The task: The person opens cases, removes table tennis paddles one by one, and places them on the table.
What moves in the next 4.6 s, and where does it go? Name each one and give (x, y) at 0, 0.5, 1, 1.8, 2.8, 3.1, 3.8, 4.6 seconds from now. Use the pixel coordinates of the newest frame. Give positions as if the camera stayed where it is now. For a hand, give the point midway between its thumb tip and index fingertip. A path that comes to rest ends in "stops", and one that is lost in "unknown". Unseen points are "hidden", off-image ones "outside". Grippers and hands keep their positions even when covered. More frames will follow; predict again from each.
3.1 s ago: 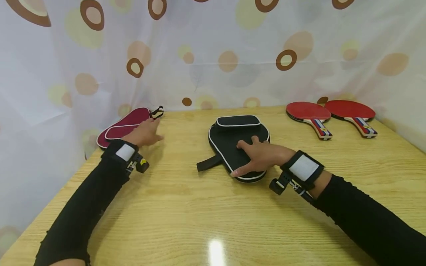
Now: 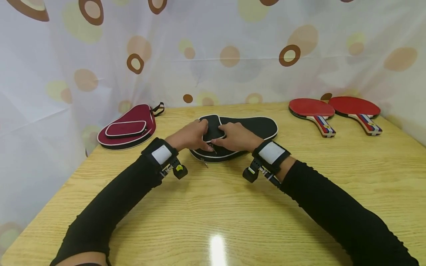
left hand: (214, 142) (211, 135) (207, 150) (202, 154) (205, 153) stops
right hand: (220, 135) (220, 130) (216, 122) (215, 124) (219, 128) (220, 130) (227, 133) (230, 134)

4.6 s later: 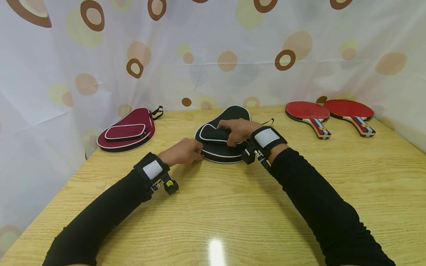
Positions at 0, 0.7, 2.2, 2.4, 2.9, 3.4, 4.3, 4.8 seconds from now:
left hand: (205, 157) (205, 156) (211, 158) (212, 158) (214, 156) (208, 148) (202, 147) (194, 144)
right hand: (228, 136) (232, 135) (218, 133) (219, 134) (224, 139) (228, 142) (238, 135) (242, 133)

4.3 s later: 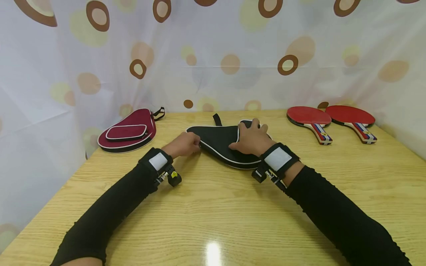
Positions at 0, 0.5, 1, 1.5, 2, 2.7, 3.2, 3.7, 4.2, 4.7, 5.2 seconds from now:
black paddle case with white piping: (230, 143) (233, 144) (238, 142) (238, 141) (239, 140) (241, 137) (240, 136) (238, 135) (235, 136) stops
left hand: (203, 149) (195, 146) (193, 146) (194, 147) (198, 149) (202, 157) (209, 164) (213, 165) (216, 163) stops
right hand: (239, 138) (243, 136) (249, 137) (251, 136) (255, 132) (232, 138) (226, 141) (230, 137) (231, 138) (232, 138) (236, 134)

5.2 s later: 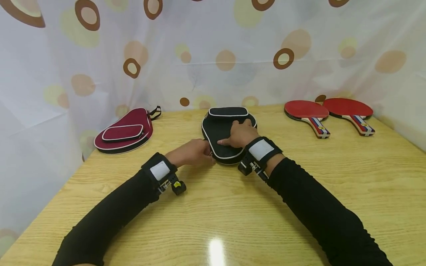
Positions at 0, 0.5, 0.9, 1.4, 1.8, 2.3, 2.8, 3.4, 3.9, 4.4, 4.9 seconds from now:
black paddle case with white piping: (229, 134) (227, 131) (220, 127) (209, 132) (205, 131) (202, 134) (203, 135) (205, 135) (210, 136) (213, 136) (214, 136)
left hand: (215, 160) (224, 147) (228, 137) (198, 125) (185, 119) (183, 140) (188, 143) (194, 143) (203, 145) (207, 145) (207, 145)
right hand: (233, 132) (236, 121) (220, 109) (195, 112) (197, 135) (208, 146) (208, 147) unknown

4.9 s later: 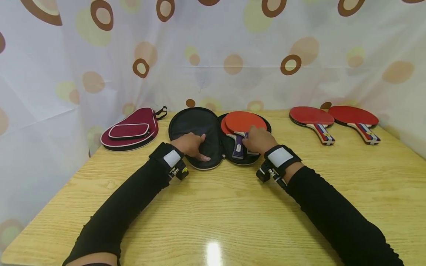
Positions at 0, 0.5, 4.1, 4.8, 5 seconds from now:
orange-red paddle with purple handle: (247, 128) (247, 128) (392, 168) stops
right hand: (251, 139) (250, 139) (354, 136) (256, 126) (242, 132)

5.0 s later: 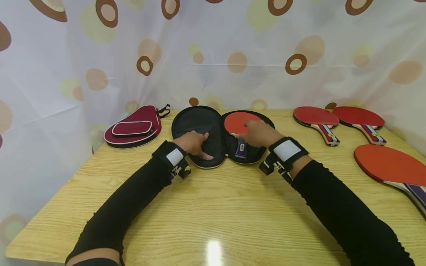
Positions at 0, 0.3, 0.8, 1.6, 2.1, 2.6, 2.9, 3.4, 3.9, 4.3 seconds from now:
orange-red paddle with purple handle: (243, 129) (243, 129) (245, 130) (300, 125) (326, 154) (332, 167) (333, 169) (337, 171) stops
right hand: (245, 132) (240, 141) (245, 143) (297, 137) (323, 171) (328, 180) (332, 182) (336, 184) (338, 184) (310, 152)

